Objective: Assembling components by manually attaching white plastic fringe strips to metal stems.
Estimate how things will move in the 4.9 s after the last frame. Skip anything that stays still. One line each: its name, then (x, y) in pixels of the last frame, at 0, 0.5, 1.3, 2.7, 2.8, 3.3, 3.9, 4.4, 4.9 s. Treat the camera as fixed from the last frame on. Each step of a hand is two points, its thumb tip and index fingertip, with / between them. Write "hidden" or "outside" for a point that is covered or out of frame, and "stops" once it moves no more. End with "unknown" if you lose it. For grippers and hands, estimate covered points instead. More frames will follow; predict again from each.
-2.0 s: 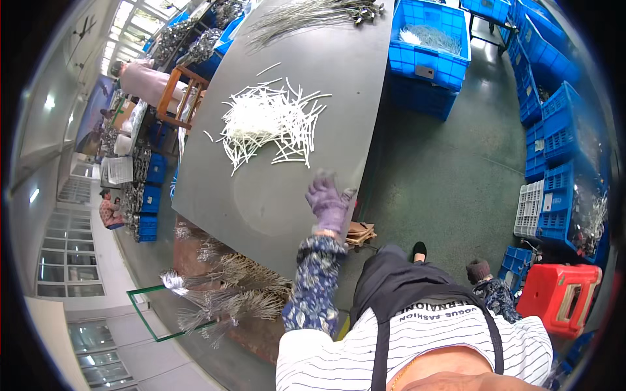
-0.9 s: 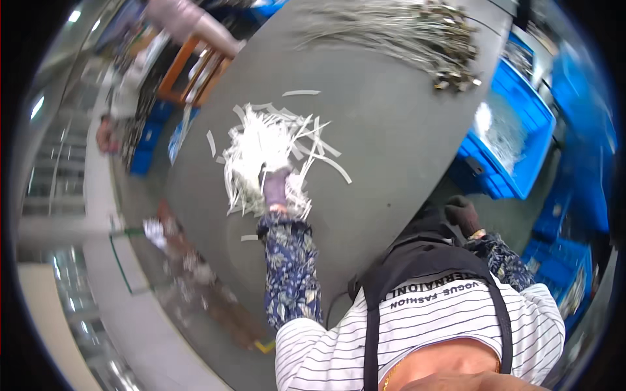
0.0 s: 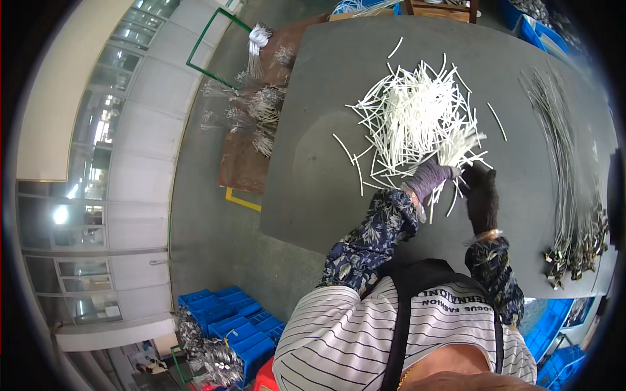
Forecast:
bunch of white plastic strips: (454, 154) (425, 153) (449, 157) (465, 222) (465, 198) (489, 189) (519, 230) (545, 238) (564, 200)
metal wire stem with end bracket: hidden hidden hidden hidden hidden (554, 162) (568, 215) (504, 302) (512, 301)
left hand: (459, 177)/(463, 161) (443, 165)/(441, 166) (464, 155)/(460, 149) (466, 211)/(466, 203) (470, 206)/(470, 198) (486, 194)/(480, 181) (520, 245)/(516, 249) (544, 254)/(542, 255) (567, 214)/(563, 216)
right hand: (488, 170)/(470, 165) (502, 141)/(499, 134) (485, 191)/(472, 182) (543, 263)/(550, 268) (554, 284)/(563, 292) (546, 231)/(553, 233) (521, 279)/(521, 278) (440, 366)/(437, 367) (463, 361)/(460, 361)

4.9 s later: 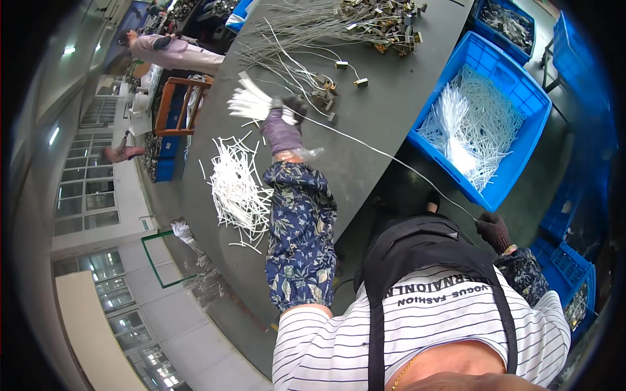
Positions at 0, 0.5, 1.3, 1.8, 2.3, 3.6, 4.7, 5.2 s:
bunch of white plastic strips: (260, 106) (267, 117) (255, 131) (281, 136) (298, 140) (266, 112) (256, 121) (239, 147)
metal wire stem with end bracket: (393, 157) (389, 138) (383, 163) (358, 155) (287, 137) stops
metal wire stem with end bracket: hidden hidden (304, 89) (304, 89) (304, 89) (359, 173) (347, 186) (336, 185)
left hand: (278, 97)/(287, 97) (284, 111)/(290, 109) (263, 124)/(270, 123) (307, 137)/(310, 134) (305, 152)/(301, 155) (280, 108)/(290, 109) (273, 120)/(277, 122) (251, 137)/(258, 137)
right hand: (480, 224)/(480, 227) (478, 221)/(480, 226) (479, 223)/(480, 226) (450, 210)/(451, 212) (331, 154)/(330, 132) (464, 224)/(467, 225) (469, 228)/(470, 229) (466, 223)/(467, 225)

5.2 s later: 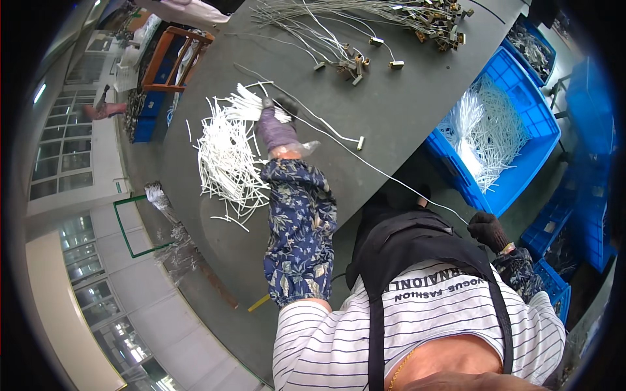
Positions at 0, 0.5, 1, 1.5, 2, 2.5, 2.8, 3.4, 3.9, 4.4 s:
bunch of white plastic strips: (252, 106) (244, 94) (283, 113) (319, 131) (300, 106) (252, 85) (249, 81) (250, 90) (307, 94) (344, 120)
metal wire stem with end bracket: (376, 168) (377, 163) (370, 149) (300, 106) stops
metal wire stem with end bracket: hidden hidden hidden hidden (309, 90) (383, 128) (393, 134) (385, 137) (376, 122) (317, 101)
left hand: (270, 97)/(277, 98) (267, 87)/(265, 90) (310, 112)/(315, 110) (327, 142)/(323, 151) (311, 101)/(321, 101) (269, 73)/(275, 73) (268, 73)/(274, 75) (268, 80)/(273, 81) (335, 100)/(337, 100) (354, 123)/(351, 124)
right hand: (473, 228)/(474, 230) (479, 227)/(480, 229) (458, 201)/(459, 203) (341, 112)/(351, 96) (369, 134)/(370, 131) (466, 221)/(467, 227) (473, 221)/(475, 224) (474, 223)/(475, 227) (464, 218)/(464, 221) (403, 153)/(403, 143)

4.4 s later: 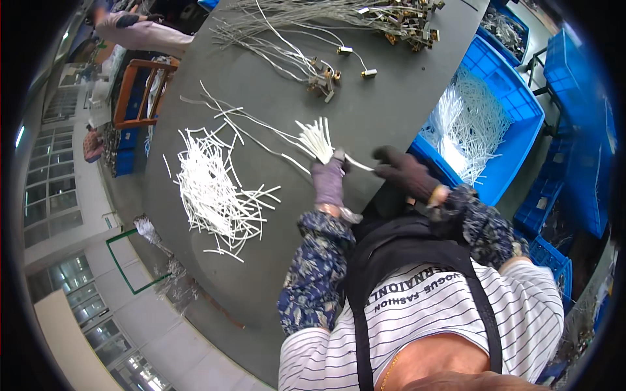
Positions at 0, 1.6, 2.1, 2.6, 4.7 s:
bunch of white plastic strips: (319, 144) (280, 89) (359, 142) (292, 138) (302, 97)
metal wire stem with end bracket: (288, 136) (273, 122) (273, 122) hidden hidden
metal wire stem with end bracket: hidden (387, 149) (311, 91) (272, 125) hidden
left hand: (330, 146)/(327, 146) (317, 95)/(324, 97) (360, 148)/(353, 148) (321, 143)/(321, 145) (320, 102)/(320, 104)
right hand: (385, 171)/(384, 158) (465, 231)/(467, 231) (390, 175)/(394, 170) (372, 177)/(374, 171) (407, 155)/(407, 160)

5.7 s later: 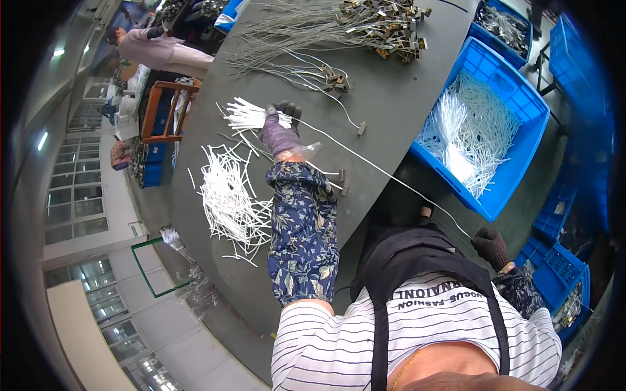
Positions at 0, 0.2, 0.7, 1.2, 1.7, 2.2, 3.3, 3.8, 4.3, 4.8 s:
bunch of white plastic strips: (253, 116) (249, 126) (266, 145) (289, 150) (296, 130) (223, 132) (229, 147) (233, 151) (241, 147) (291, 151)
metal wire stem with end bracket: (383, 172) (379, 180) (355, 173) (276, 126) (268, 129) hidden hidden hidden hidden hidden
metal wire stem with end bracket: (313, 88) (313, 88) (313, 88) (311, 85) (361, 157) (365, 167) (357, 174) (358, 175) (360, 176) (275, 146)
left hand: (267, 105)/(274, 106) (264, 112)/(270, 111) (289, 137)/(295, 133) (308, 158)/(309, 165) (309, 124)/(317, 125) (235, 119)/(242, 117) (243, 136)/(252, 133) (244, 140)/(254, 137) (262, 138)/(268, 137) (319, 159)/(319, 165)
right hand: (475, 241)/(477, 244) (474, 244)/(476, 247) (455, 221)/(456, 223) (361, 149)/(356, 128) (455, 223)/(457, 220) (470, 232)/(471, 234) (467, 227)/(470, 230) (469, 228)/(472, 231) (468, 227)/(469, 229) (400, 190)/(399, 183)

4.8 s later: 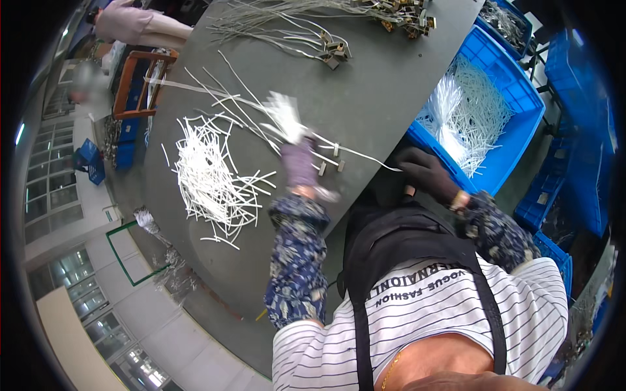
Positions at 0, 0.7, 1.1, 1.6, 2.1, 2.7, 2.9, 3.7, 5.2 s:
bunch of white plastic strips: (286, 119) (280, 128) (267, 81) (275, 55) (305, 78) (261, 68) (261, 72) (306, 120) (342, 89)
metal wire stem with end bracket: hidden (289, 55) (308, 87) (372, 83) (393, 136) (397, 144) (392, 147) (314, 121) hidden
metal wire stem with end bracket: hidden hidden hidden hidden (335, 60) (335, 60) (335, 60) (335, 60) (380, 224)
left hand: (317, 130)/(315, 136) (299, 122)/(309, 124) (280, 71)/(293, 76) (296, 67)/(290, 77) (318, 76)/(330, 78) (278, 58)/(287, 61) (276, 63)/(284, 64) (322, 120)/(319, 123) (358, 96)/(364, 98)
right hand: (406, 168)/(403, 162) (344, 92)/(348, 86) (369, 149)/(371, 139) (463, 188)/(464, 185) (465, 230)/(463, 233) (472, 235)/(472, 234) (472, 232)/(472, 229) (404, 173)/(404, 155) (461, 230)/(463, 229)

